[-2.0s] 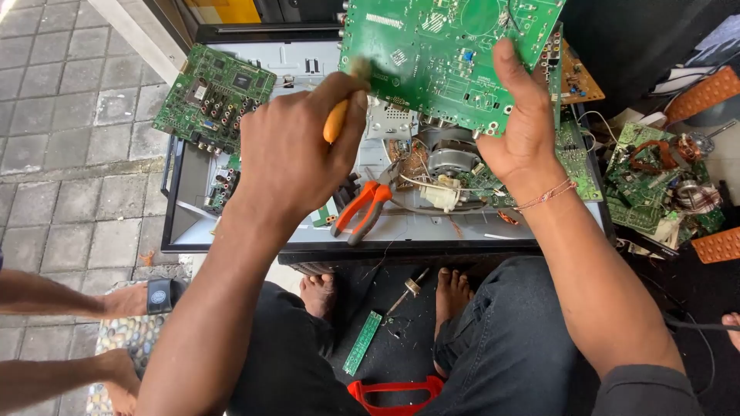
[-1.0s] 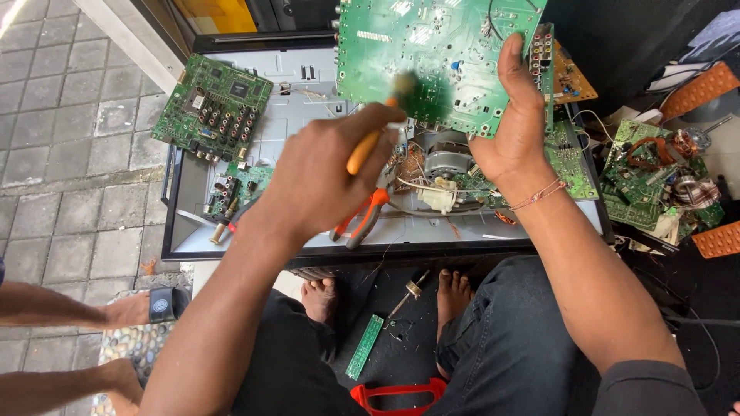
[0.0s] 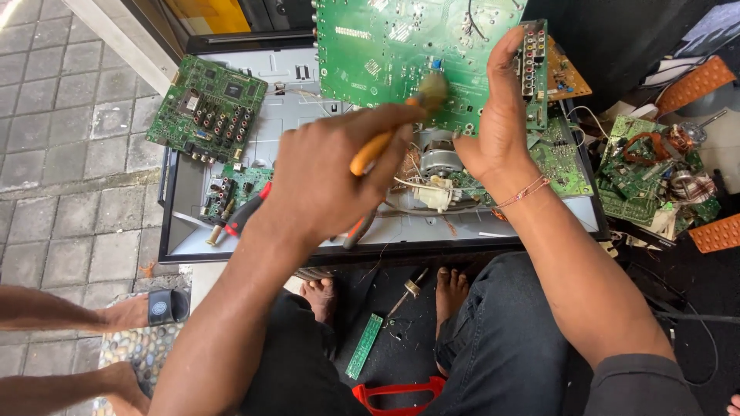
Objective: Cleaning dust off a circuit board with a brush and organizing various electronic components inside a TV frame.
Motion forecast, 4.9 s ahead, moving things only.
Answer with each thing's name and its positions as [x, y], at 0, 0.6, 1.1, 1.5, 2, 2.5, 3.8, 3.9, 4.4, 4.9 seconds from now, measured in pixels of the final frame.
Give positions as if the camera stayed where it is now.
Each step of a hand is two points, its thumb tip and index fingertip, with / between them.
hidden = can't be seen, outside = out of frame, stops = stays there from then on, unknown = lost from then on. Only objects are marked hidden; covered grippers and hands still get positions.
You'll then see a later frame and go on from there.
orange-handled paintbrush: [395, 128] [347, 109] [375, 138] [334, 105] [382, 129] [284, 81] [367, 99] [398, 117] [448, 156] [438, 158]
large green circuit board with a black wire loop: [414, 58] [408, 52] [416, 45] [421, 43] [418, 39] [416, 42] [402, 33] [402, 34] [400, 48] [407, 49]
left hand: [407, 134]/[420, 111] [367, 103]/[370, 93] [392, 128]/[396, 128] [350, 101]/[343, 89] [398, 130]/[408, 120] [301, 65]/[300, 68] [384, 111]/[384, 65] [413, 138]/[414, 77] [459, 177]/[477, 142] [450, 177]/[474, 112]
right hand: [519, 46]/[511, 27] [513, 46]/[503, 30] [519, 38]/[506, 28] [523, 42]/[511, 25] [525, 32]/[515, 17] [518, 34]/[512, 19] [518, 28]/[502, 19] [517, 30]/[496, 19] [501, 48]/[483, 24] [445, 88]/[500, 37]

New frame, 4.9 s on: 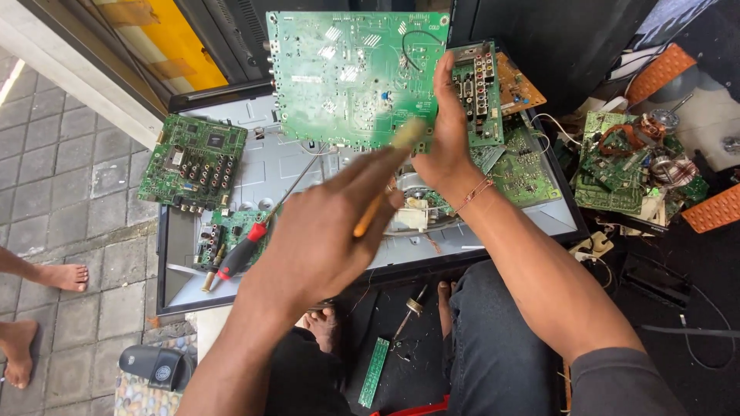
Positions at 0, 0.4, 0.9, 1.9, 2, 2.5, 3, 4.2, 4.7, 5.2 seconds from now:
orange-handled paintbrush: [386, 180] [386, 191] [367, 147] [327, 114] [349, 118] [325, 105] [360, 123] [371, 139] [372, 175] [282, 161]
large green circuit board with a black wire loop: [360, 79] [355, 81] [344, 88] [318, 126] [316, 127] [321, 115] [318, 119] [328, 117] [345, 100] [349, 98]
left hand: [401, 197]/[414, 134] [401, 205]/[414, 164] [381, 169]/[378, 112] [342, 128]/[340, 75] [361, 135]/[364, 80] [339, 117]/[337, 72] [372, 141]/[376, 88] [378, 155]/[387, 113] [377, 183]/[395, 153] [289, 174]/[296, 144]
right hand: [401, 109]/[444, 56] [444, 80]/[443, 56] [440, 73]/[435, 56] [402, 82]/[397, 88] [400, 82]/[398, 92] [404, 80]/[399, 68] [412, 72]/[365, 78] [426, 74]/[380, 75] [441, 75]/[430, 62] [397, 96]/[399, 87]

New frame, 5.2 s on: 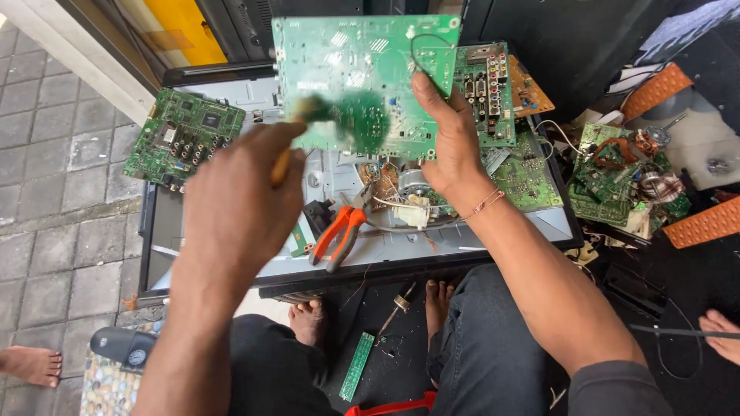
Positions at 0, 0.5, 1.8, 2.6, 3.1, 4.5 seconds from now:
orange-handled paintbrush: [291, 143] [243, 196] [103, 187] [159, 108] [234, 179] [311, 91]
large green circuit board with a black wire loop: [364, 84] [464, 86] [438, 111] stops
olive-green circuit board with pale outlines: [185, 139] [185, 139] [185, 139] [251, 132] [332, 145] [376, 114]
left hand: [299, 158]/[307, 127] [241, 203]/[252, 184] [152, 157]/[114, 158] [199, 111]/[190, 117] [212, 114]/[271, 139] [327, 72]/[329, 78]
right hand: [416, 86]/[414, 77] [470, 102]/[467, 76] [376, 271]/[364, 250] [277, 256]/[295, 141] [386, 163]/[416, 129] [405, 172]/[436, 126]

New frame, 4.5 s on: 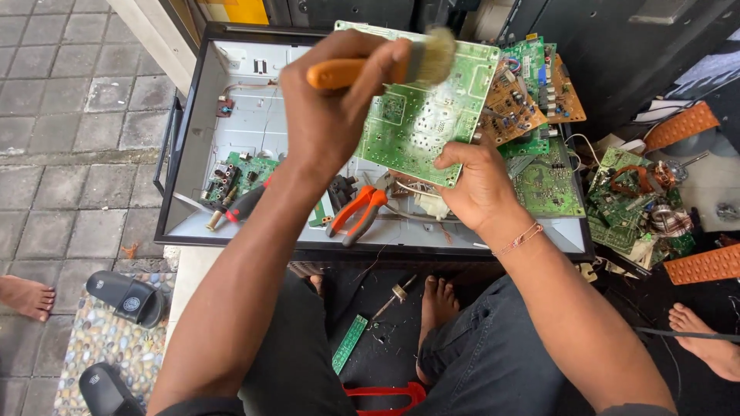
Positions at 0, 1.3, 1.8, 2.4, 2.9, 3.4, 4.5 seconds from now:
orange-handled paintbrush: [379, 67] [330, 36] [314, 46] [322, 55] [423, 89] [382, 70] [354, 69]
olive-green circuit board with pale outlines: [416, 104] [397, 113] [429, 95] [436, 91] [428, 90] [439, 81] [451, 74]
left hand: [402, 51]/[397, 58] [339, 5]/[336, 36] [320, 17]/[318, 44] [345, 29]/[330, 55] [445, 70]/[440, 86] [406, 54]/[397, 63] [378, 63]/[368, 72]
right hand: [439, 165]/[471, 126] [426, 175]/[430, 116] [449, 160]/[465, 159] [458, 156]/[469, 155] [443, 157]/[455, 136] [450, 156]/[467, 136] [459, 146]/[468, 147]

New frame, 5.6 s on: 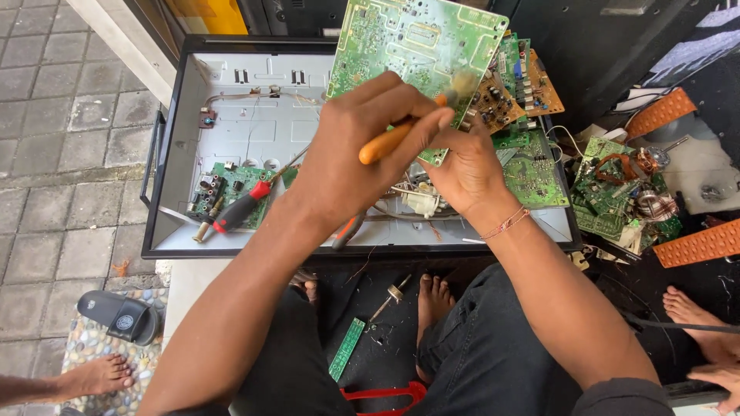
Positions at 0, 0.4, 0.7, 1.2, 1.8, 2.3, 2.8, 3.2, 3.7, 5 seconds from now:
orange-handled paintbrush: [419, 120] [401, 112] [348, 85] [354, 88] [332, 68] [311, 62] [358, 90] [354, 94] [407, 130] [410, 141]
olive-green circuit board with pale outlines: [416, 72] [437, 63] [451, 57] [449, 58] [456, 59] [463, 50] [467, 42] [469, 41] [463, 42] [459, 46]
left hand: [446, 117]/[440, 117] [428, 109]/[420, 114] [370, 74]/[362, 84] [380, 71]/[373, 85] [351, 56]/[349, 61] [335, 48]/[331, 56] [382, 90]/[377, 88] [380, 95]/[376, 92] [435, 134]/[430, 129] [442, 136]/[441, 136]
right hand: [424, 141]/[443, 102] [444, 126]/[460, 132] [457, 120]/[489, 137] [455, 124]/[474, 133] [458, 127]/[486, 139] [467, 124]/[494, 132] [473, 124]/[486, 127] [475, 124]/[487, 126] [470, 123]/[486, 127] [547, 72]/[550, 62]

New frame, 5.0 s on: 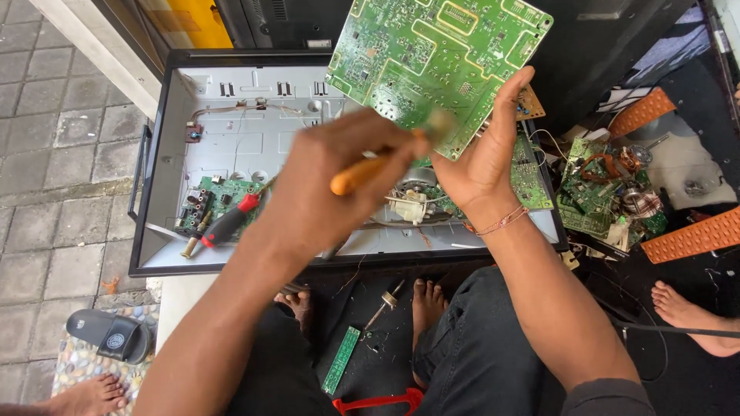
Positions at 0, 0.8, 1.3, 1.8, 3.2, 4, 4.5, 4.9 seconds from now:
orange-handled paintbrush: [391, 157] [423, 144] [438, 145] [424, 148] [325, 80] [359, 80] [275, 61] [277, 107]
olive-green circuit board with pale outlines: [437, 60] [430, 61] [426, 61] [415, 64] [403, 79] [390, 87] [410, 82] [395, 76]
left hand: [420, 152]/[421, 151] [453, 141]/[445, 138] [463, 145]/[456, 140] [445, 140]/[429, 149] [349, 63]/[346, 71] [383, 74]/[382, 72] [296, 45]/[288, 49] [309, 69]/[300, 113]
right hand: [520, 86]/[526, 73] [521, 78]/[517, 64] [512, 82]/[480, 114] [507, 80]/[465, 129] [491, 89]/[477, 73] [480, 95]/[474, 76] [492, 92]/[462, 67] [503, 82]/[493, 67]

